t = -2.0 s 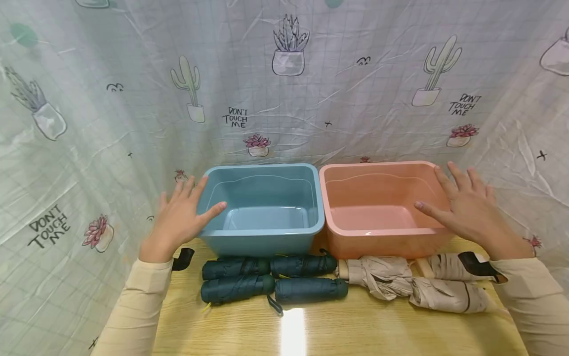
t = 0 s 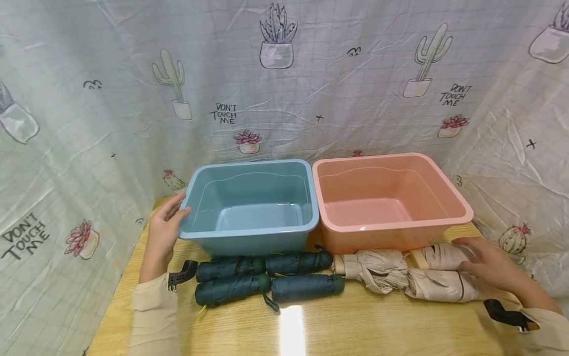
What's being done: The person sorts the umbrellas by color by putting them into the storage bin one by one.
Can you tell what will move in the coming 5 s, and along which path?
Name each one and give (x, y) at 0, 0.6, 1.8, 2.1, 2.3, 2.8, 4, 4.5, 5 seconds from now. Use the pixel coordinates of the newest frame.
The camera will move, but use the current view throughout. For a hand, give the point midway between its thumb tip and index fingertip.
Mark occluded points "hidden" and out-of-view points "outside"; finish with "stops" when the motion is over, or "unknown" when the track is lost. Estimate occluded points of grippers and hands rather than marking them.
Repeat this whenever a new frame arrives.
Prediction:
beige folded umbrella: (444, 257) (442, 257) (441, 258) (442, 257) (445, 256) (468, 254) (490, 229) (451, 204) (409, 184)
right hand: (453, 254) (449, 256) (443, 255) (445, 256) (450, 256) (476, 255) (498, 223) (447, 202) (413, 186)

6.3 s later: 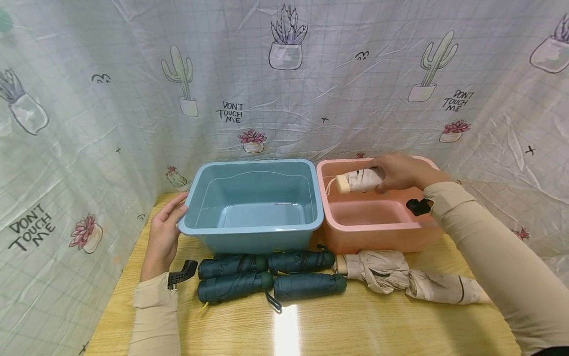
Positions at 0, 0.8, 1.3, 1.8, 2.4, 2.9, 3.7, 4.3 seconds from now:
beige folded umbrella: (365, 179) (352, 197) (349, 204) (354, 208) stops
right hand: (371, 186) (367, 196) (363, 201) unknown

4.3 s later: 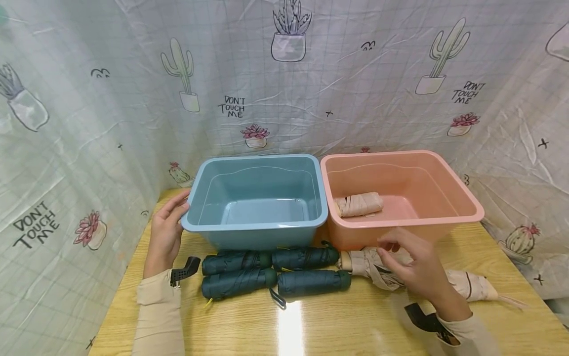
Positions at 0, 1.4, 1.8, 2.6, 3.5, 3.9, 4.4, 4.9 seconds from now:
loosely folded beige umbrella: (374, 266) (378, 266) (377, 267) (376, 267) (391, 259) (401, 253) (406, 227) (394, 193)
right hand: (378, 247) (389, 266) (387, 266) (388, 264) (405, 257) (416, 249) (423, 224) (412, 193)

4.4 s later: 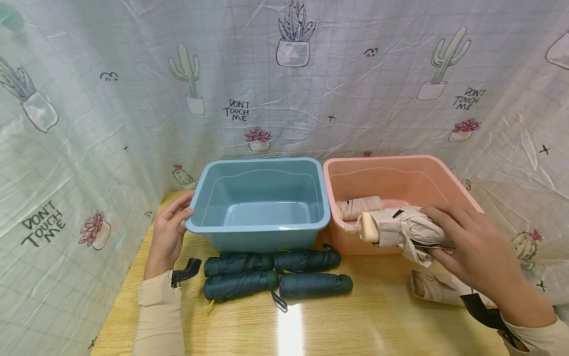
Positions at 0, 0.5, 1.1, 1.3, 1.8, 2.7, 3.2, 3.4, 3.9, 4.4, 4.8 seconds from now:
loosely folded beige umbrella: (407, 228) (396, 195) (391, 177) (392, 174) (390, 173) (373, 182) (366, 192) (364, 195) (367, 196) (369, 197) (372, 200)
right hand: (425, 225) (413, 196) (406, 177) (407, 174) (401, 171) (385, 178) (385, 187) (380, 190) (378, 192) (383, 193) (389, 190)

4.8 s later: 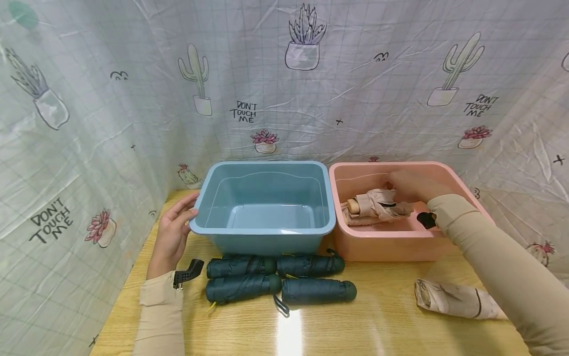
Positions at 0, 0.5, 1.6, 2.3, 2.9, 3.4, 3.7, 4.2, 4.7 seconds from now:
right hand: (396, 196) (394, 184) (478, 206) (491, 258) (458, 291) (446, 299) stops

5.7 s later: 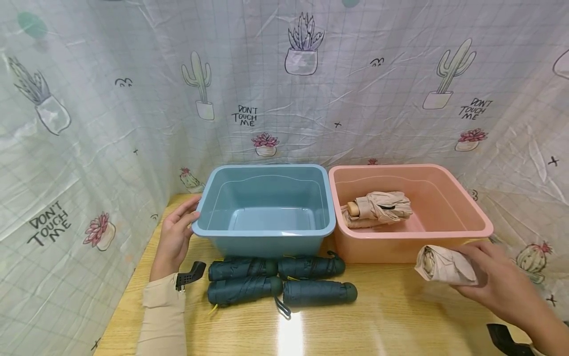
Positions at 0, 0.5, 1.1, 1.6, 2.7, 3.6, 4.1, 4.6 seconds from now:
beige folded umbrella: (454, 267) (462, 256) (451, 228) (439, 204) (401, 177) (383, 187) (379, 191) hidden
right hand: (452, 270) (460, 257) (441, 230) (435, 208) (399, 181) (384, 192) (372, 194) unknown

